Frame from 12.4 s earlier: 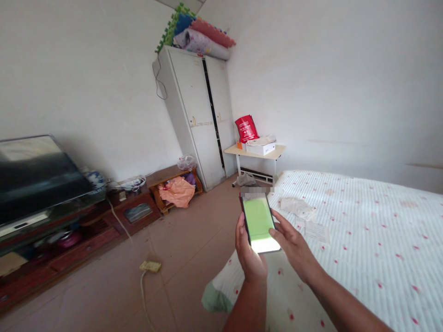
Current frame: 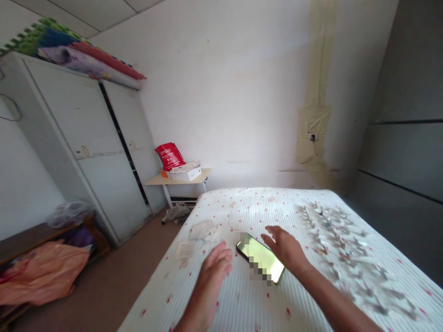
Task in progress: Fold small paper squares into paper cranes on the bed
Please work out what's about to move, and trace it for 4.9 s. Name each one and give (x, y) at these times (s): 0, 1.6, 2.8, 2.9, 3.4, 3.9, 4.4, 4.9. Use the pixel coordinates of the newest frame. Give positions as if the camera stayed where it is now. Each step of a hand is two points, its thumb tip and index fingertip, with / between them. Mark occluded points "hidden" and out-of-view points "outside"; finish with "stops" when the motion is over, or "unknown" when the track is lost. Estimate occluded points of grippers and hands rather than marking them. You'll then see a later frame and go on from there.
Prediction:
black smartphone with lit screen: (261, 257) (240, 256) (239, 255) (239, 255) (239, 255) (239, 255) (238, 255) (237, 251)
right hand: (265, 234)/(266, 230) (253, 252)/(249, 243) stops

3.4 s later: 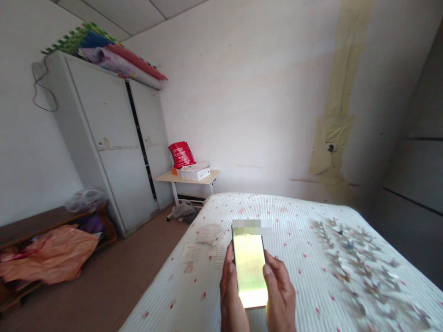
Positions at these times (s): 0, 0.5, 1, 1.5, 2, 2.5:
black smartphone with lit screen: (249, 267) (249, 266) (249, 267) (247, 262) (251, 264) (240, 263)
left hand: (230, 264)/(231, 247) (230, 262)/(231, 245) (229, 263)/(231, 246) (226, 256)/(230, 241) (234, 264)/(236, 252) (218, 261)/(224, 251)
right hand: (265, 268)/(262, 256) (265, 269)/(262, 257) (265, 269)/(262, 257) (265, 266)/(260, 255) (267, 261)/(261, 252) (255, 262)/(252, 249)

